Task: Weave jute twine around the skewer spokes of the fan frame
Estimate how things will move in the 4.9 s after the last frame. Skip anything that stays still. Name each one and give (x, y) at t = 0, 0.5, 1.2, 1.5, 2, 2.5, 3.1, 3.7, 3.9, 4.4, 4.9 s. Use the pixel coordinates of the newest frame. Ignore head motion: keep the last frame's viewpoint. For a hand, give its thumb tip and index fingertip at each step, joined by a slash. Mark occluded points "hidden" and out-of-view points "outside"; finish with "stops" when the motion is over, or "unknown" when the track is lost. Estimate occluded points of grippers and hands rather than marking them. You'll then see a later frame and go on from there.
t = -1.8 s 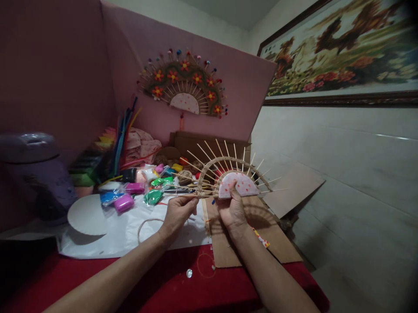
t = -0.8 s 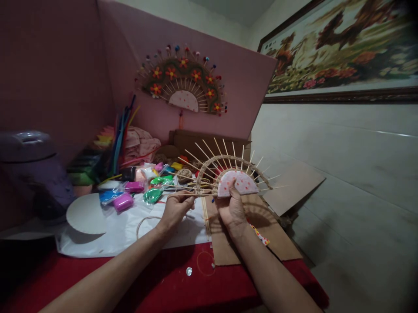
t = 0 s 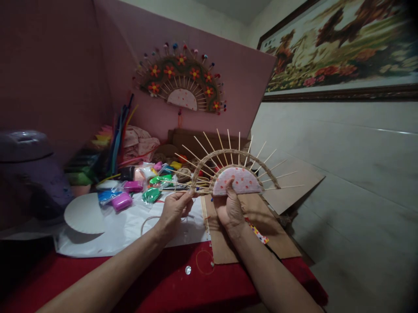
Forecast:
skewer fan frame with pink dotted center: (235, 171) (235, 171) (235, 172) (235, 171) (235, 171) (236, 171) (232, 172) (230, 173) (230, 174) (228, 175) (225, 173)
jute twine strand: (190, 194) (189, 192) (190, 191) (190, 193) (193, 194) (192, 194) (179, 184) (177, 178) (176, 177) (170, 174) (167, 172)
left hand: (195, 189)/(198, 197) (193, 188)/(193, 199) (192, 188)/(198, 196) (192, 189)/(198, 197) (196, 192)/(198, 197) (196, 191)/(197, 195) (181, 183)/(181, 182) (172, 177)/(173, 177) (171, 176)/(170, 176) (167, 174)/(166, 176) (166, 171)/(167, 175)

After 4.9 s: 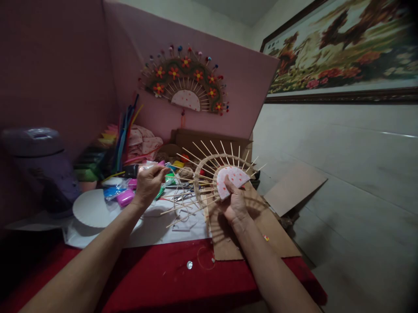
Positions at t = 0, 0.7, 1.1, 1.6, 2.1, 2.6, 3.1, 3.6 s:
skewer fan frame with pink dotted center: (227, 172) (219, 173) (221, 172) (226, 170) (233, 169) stops
jute twine strand: (170, 170) (183, 187) (189, 193) (195, 200) (192, 196) (191, 192) (194, 193) (195, 191)
left hand: (169, 169)/(170, 173) (187, 185)/(187, 193) unknown
right hand: (224, 178)/(224, 177) (221, 181)/(217, 179) (221, 181)/(218, 178) (230, 175)/(211, 174) (236, 174)/(218, 174) stops

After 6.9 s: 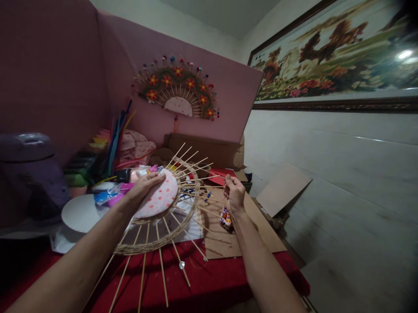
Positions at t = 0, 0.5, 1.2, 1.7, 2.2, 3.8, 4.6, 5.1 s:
skewer fan frame with pink dotted center: (170, 196) (170, 194) (165, 192) (165, 192) (165, 191) (161, 188) stops
jute twine strand: (221, 177) (220, 177) (203, 186) (200, 189) (200, 189) (202, 184) (194, 189) (193, 189)
left hand: (168, 178)/(165, 181) (167, 176)/(163, 180) (160, 173)/(163, 173) (159, 173)/(161, 173) (158, 172)/(159, 172) (153, 171)/(154, 171) stops
right hand: (227, 174)/(227, 182) (225, 175)/(226, 183) (206, 187)/(205, 189) (202, 195)/(201, 192) (201, 191)/(202, 191) (204, 189)/(204, 187) (199, 199)/(197, 192) (199, 196)/(195, 190)

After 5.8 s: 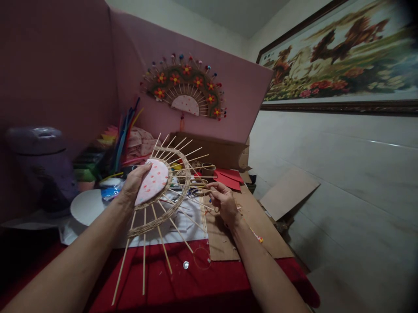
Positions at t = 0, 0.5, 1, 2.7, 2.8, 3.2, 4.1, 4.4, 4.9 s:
skewer fan frame with pink dotted center: (163, 183) (162, 182) (163, 182) hidden (158, 176) (159, 177) (161, 177) (162, 177) (166, 176)
jute twine strand: (206, 185) (210, 186) (199, 193) (202, 189) (205, 187) (199, 195) (194, 199) stops
right hand: (210, 190)/(207, 187) (214, 185)/(214, 192) (203, 197)/(201, 194) (206, 191)/(203, 192) (208, 188)/(207, 191) (202, 195)/(200, 198) (196, 204)/(190, 200) stops

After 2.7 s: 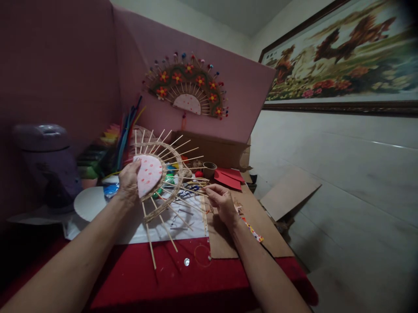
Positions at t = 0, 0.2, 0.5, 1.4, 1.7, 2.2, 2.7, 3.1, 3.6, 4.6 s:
skewer fan frame with pink dotted center: hidden (159, 175) (161, 175) (163, 175) (164, 176) (167, 174) (169, 172) (171, 172) (169, 169) (161, 169)
jute twine strand: (204, 188) (206, 186) (200, 194) (195, 198) (194, 197) (194, 197) (195, 195) (196, 194) stops
right hand: (207, 189)/(204, 191) (209, 187)/(208, 190) (203, 194)/(201, 196) (197, 202)/(191, 199) (196, 202)/(191, 199) (196, 200)/(192, 198) (198, 200)/(193, 197) (198, 199)/(194, 197) (199, 199)/(195, 196) (200, 194)/(199, 195)

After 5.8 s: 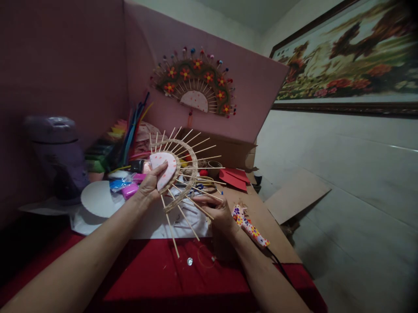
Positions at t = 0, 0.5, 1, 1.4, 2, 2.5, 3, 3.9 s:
skewer fan frame with pink dotted center: (173, 169) (166, 163) (163, 161) (162, 161) (165, 161) (173, 161) (176, 159) (178, 157)
left hand: (168, 164)/(163, 159) (162, 162)/(164, 158) (159, 161)/(161, 158) (156, 159)/(158, 156) (164, 165)/(163, 157) (171, 165)/(168, 155) (174, 168)/(175, 157) (175, 166)/(184, 162)
right hand: (195, 205)/(192, 200) (197, 201)/(193, 198) (202, 198)/(200, 203) (200, 202)/(196, 201) (199, 201)/(195, 198) (194, 205)/(190, 203) stops

